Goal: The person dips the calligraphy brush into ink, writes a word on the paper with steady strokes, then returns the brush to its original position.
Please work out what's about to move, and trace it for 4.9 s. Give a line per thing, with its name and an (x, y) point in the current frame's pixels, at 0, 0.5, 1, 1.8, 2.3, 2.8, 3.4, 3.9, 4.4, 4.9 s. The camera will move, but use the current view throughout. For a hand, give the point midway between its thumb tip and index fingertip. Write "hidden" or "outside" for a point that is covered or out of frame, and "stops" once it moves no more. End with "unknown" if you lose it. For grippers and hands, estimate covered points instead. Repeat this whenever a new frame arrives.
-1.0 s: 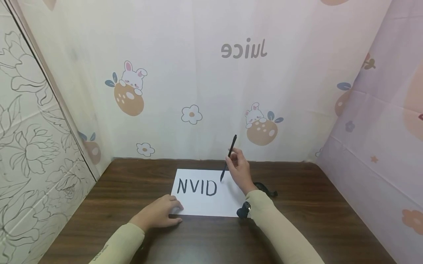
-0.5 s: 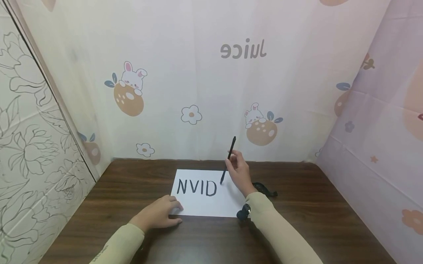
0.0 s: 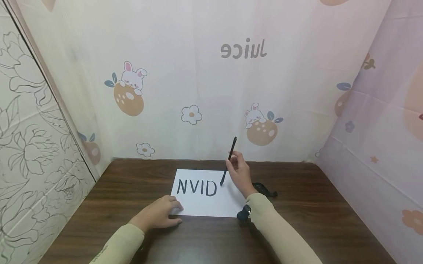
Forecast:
black calligraphy brush: (229, 161) (228, 162) (228, 164) (227, 165) (227, 166) (230, 161) (235, 160) (239, 158) stops
right hand: (234, 157) (234, 158) (234, 159) (233, 161) (233, 161) (237, 157) (242, 153) (245, 154) stops

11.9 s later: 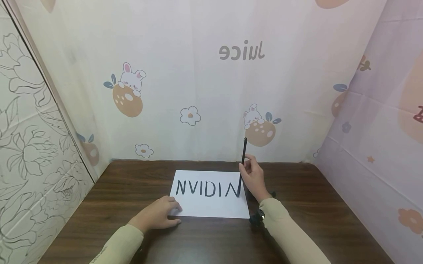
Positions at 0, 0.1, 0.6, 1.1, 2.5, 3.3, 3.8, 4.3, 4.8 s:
black calligraphy brush: (242, 166) (242, 166) (243, 164) (241, 162) (239, 164) (242, 163) (247, 161) (255, 158) (261, 156)
right hand: (248, 161) (248, 162) (250, 159) (248, 158) (244, 161) (248, 159) (254, 155) (262, 154) (267, 151)

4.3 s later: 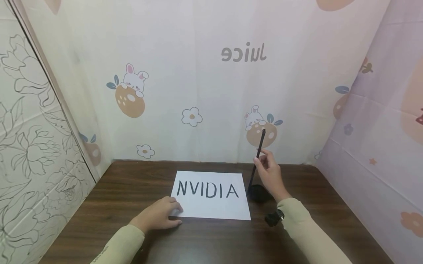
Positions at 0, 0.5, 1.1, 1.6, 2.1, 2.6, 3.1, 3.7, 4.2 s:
black calligraphy brush: (256, 159) (262, 157) (265, 163) (268, 171) (270, 179) (269, 186) (268, 189) stops
right hand: (263, 156) (269, 152) (270, 154) (272, 160) (273, 169) (272, 177) (272, 180) stops

